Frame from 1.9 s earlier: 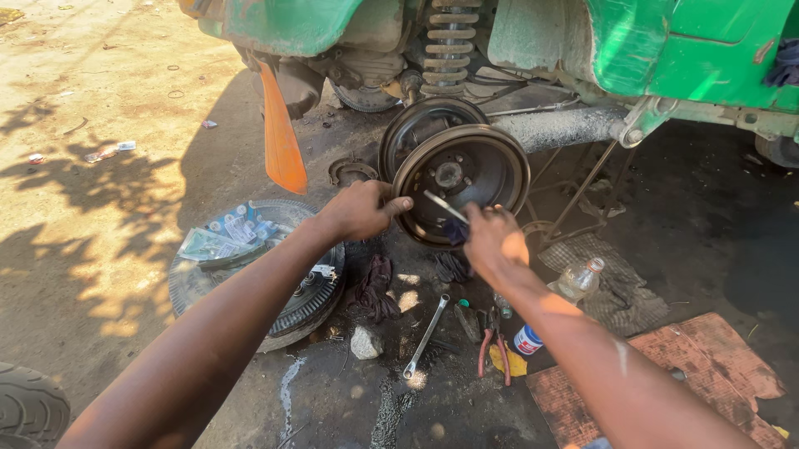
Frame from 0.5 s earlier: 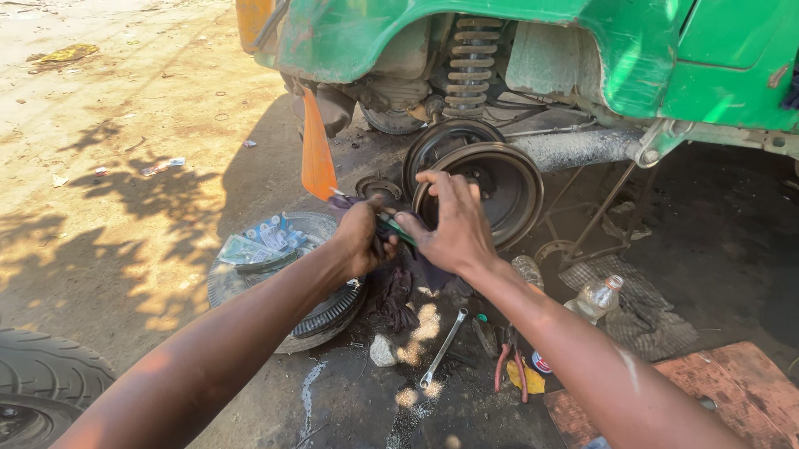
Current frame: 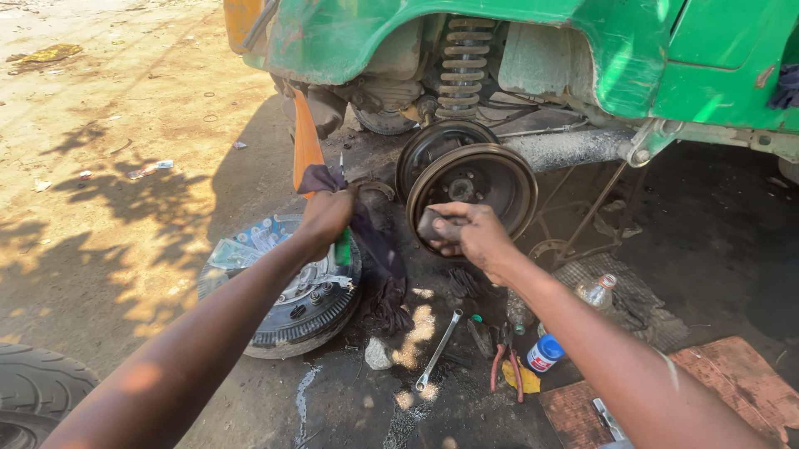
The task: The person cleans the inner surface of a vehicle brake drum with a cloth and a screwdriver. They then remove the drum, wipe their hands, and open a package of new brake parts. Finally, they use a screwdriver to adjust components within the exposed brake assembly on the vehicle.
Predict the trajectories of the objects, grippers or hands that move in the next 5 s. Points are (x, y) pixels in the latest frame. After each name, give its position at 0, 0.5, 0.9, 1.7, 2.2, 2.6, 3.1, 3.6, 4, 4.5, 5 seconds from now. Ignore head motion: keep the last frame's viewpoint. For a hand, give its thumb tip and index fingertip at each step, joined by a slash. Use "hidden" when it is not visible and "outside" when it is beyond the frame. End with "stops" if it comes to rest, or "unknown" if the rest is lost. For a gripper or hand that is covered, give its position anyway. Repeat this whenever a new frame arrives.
purple cloth: (356, 224) (399, 202) (405, 207) (405, 213) (399, 226) (399, 229) (398, 240) (413, 178) (419, 189) (413, 213) (413, 242)
green-handled screwdriver: (342, 224) (434, 142) (444, 154) (435, 164) (428, 176) (423, 185) (416, 198) (446, 150) (451, 173) (442, 195) (439, 221)
small dark piece of sandpaper: (432, 226) (468, 248) (476, 238) hidden hidden hidden hidden hidden hidden hidden hidden
left hand: (349, 189)/(353, 203) (440, 150)/(407, 164) (447, 164)/(436, 180) (437, 175)/(428, 192) (431, 188)/(420, 200) (427, 196)/(417, 209) (421, 215)/(416, 217) (444, 174)/(430, 162) (416, 201)/(424, 185) (403, 219)/(412, 215) (433, 245)/(433, 241)
right hand: (437, 222)/(430, 210) (474, 245)/(468, 234) (482, 298)/(475, 233) (455, 308)/(461, 241) (464, 307)/(454, 241) (499, 287)/(473, 233) (482, 306)/(481, 235) (504, 287)/(490, 234) (496, 275)/(490, 229) (499, 280)/(476, 219) (447, 303)/(455, 233)

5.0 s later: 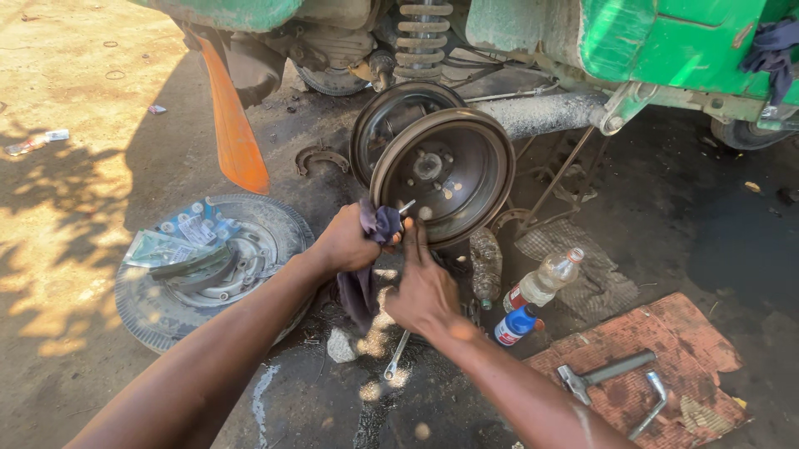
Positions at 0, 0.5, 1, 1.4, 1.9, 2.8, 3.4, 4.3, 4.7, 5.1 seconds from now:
purple cloth: (375, 234) (374, 238) (382, 233) (376, 228) (359, 142) (374, 205) (370, 222) (372, 209) (371, 209) (370, 222)
green-handled screwdriver: (403, 208) (405, 216) (413, 208) (408, 206) (394, 119) (404, 182) (399, 192) (403, 181) (399, 185) (398, 200)
left hand: (398, 238)/(398, 232) (393, 240)/(394, 234) (395, 240)/(391, 229) (389, 231)/(383, 230) (395, 153)/(370, 156) (373, 215)/(359, 203) (376, 228)/(371, 222) (376, 214)/(368, 209) (368, 215)/(363, 206) (365, 225)/(370, 211)
right hand: (416, 301)/(422, 220) (479, 265)/(455, 196) (409, 290)/(421, 207) (439, 290)/(432, 216) (456, 282)/(439, 216) (434, 286)/(449, 206) (467, 293)/(450, 214) (422, 301)/(416, 216) (478, 299)/(454, 224) (491, 264)/(466, 201)

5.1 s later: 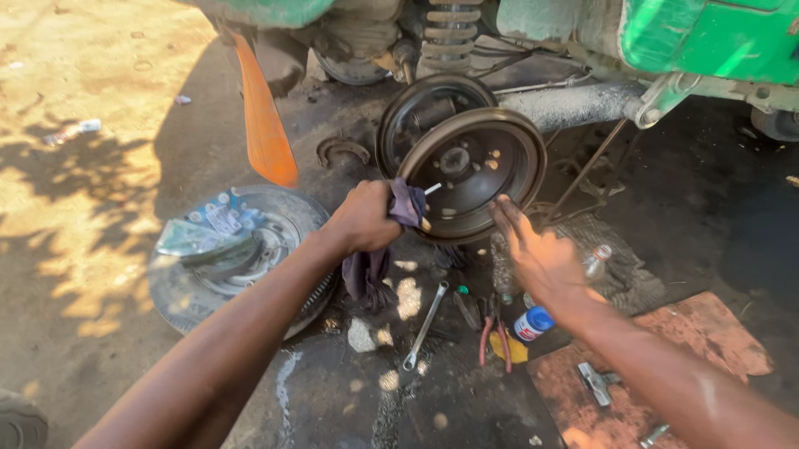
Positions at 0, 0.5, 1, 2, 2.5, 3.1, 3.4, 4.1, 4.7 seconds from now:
left hand: (395, 215)/(399, 201) (400, 217)/(394, 207) (396, 223)/(390, 216) (397, 221)/(392, 206) (407, 218)/(398, 201) (410, 212)/(395, 214) (397, 219)/(389, 212) (404, 213)/(397, 211) (392, 217)/(389, 210)
right hand: (520, 257)/(496, 193) (451, 301)/(454, 224) (505, 259)/(489, 196) (491, 278)/(482, 192) (453, 290)/(450, 217) (412, 286)/(449, 223) (427, 286)/(443, 211) (439, 292)/(450, 220) (436, 281)/(453, 213)

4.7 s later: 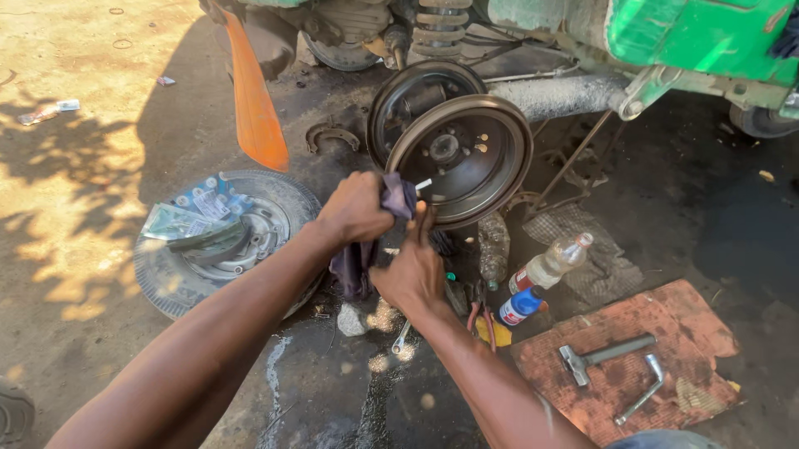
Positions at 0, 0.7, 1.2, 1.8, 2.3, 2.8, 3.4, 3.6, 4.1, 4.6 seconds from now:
purple cloth: (392, 206) (396, 209) (405, 137) (385, 224) (393, 182) (392, 196) (381, 161) (388, 164) (426, 148) (441, 144)
green-handled screwdriver: (419, 186) (423, 191) (436, 126) (410, 197) (417, 162) (415, 170) (415, 142) (419, 146) (450, 121) (463, 113)
small dark piece of sandpaper: hidden hidden (493, 218) (478, 209) (482, 188) (480, 182) (472, 206) (471, 207) hidden hidden
left hand: (380, 212)/(376, 205) (391, 213)/(376, 197) (398, 151)/(393, 134) (401, 228)/(390, 225) (391, 185)/(391, 175) (387, 199)/(381, 171) (411, 162)/(389, 155) (411, 154)/(397, 158) (433, 147)/(416, 111) (442, 146)/(432, 109)
right hand: (423, 275)/(439, 208) (416, 261)/(435, 205) (491, 228)/(486, 207) (480, 216)/(478, 204) (479, 192)/(477, 181) (480, 185)/(480, 171) (482, 252)/(471, 206) (479, 257)/(469, 202) (471, 258)/(469, 200) (429, 277)/(431, 209)

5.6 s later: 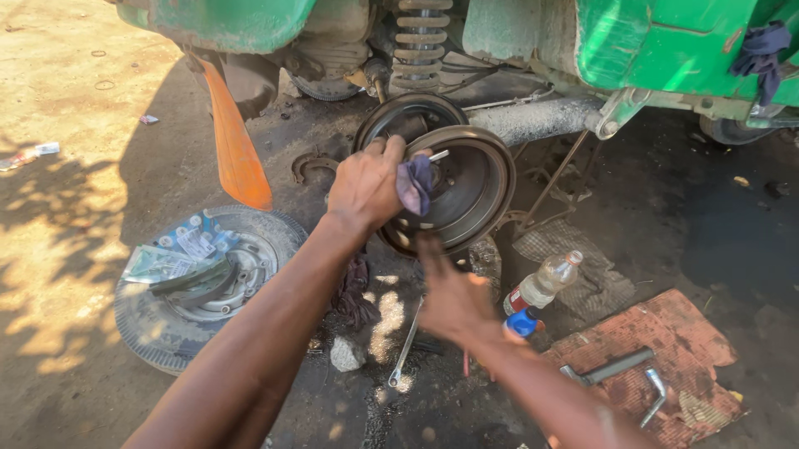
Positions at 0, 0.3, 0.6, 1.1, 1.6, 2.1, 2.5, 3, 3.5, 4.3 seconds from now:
purple cloth: (415, 185) (410, 190) (416, 189) (396, 208) (396, 209) (394, 203) (386, 220) (387, 216) (385, 220) (378, 225)
green-handled screwdriver: (434, 157) (430, 161) (435, 158) (412, 179) (413, 177) (410, 173) (403, 191) (403, 187) (404, 192) (401, 204)
left hand: (423, 160)/(393, 154) (416, 166)/(390, 159) (416, 168)/(396, 157) (403, 179)/(378, 177) (403, 180)/(378, 181) (400, 171)/(378, 174) (397, 187)/(373, 189) (401, 195)/(378, 188) (398, 190)/(375, 190) (395, 198)/(367, 199)
right hand: (436, 306)/(441, 233) (406, 321)/(422, 245) (394, 312)/(422, 230) (450, 308)/(450, 227) (380, 294)/(410, 223) (442, 280)/(426, 207) (473, 300)/(445, 231) (431, 310)/(429, 229) (386, 299)/(414, 220) (388, 308)/(408, 229)

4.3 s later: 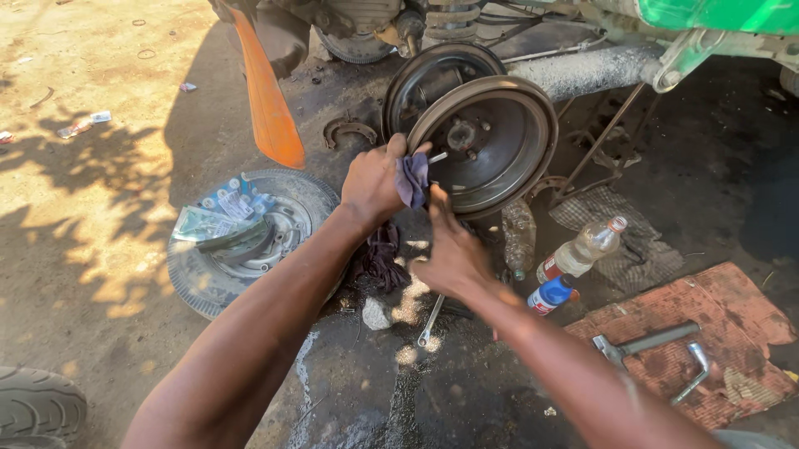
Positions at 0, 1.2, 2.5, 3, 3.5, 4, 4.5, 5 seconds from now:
purple cloth: (411, 181) (405, 189) (408, 187) (416, 192) (404, 201) (373, 156) (407, 164) (402, 195)
green-handled screwdriver: (434, 158) (430, 170) (433, 169) (440, 172) (427, 180) (403, 132) (438, 153) (435, 181)
left hand: (428, 152)/(400, 154) (423, 163)/(401, 160) (425, 159)/(398, 160) (431, 165)/(405, 165) (415, 177)/(410, 179) (397, 143)/(384, 169) (428, 151)/(419, 140) (421, 197)/(413, 185)
right hand: (420, 266)/(441, 186) (451, 270)/(458, 188) (468, 269)/(478, 178) (417, 263)/(457, 182) (470, 277)/(466, 196) (481, 262)/(481, 183) (427, 258)/(452, 173) (440, 266)/(450, 179)

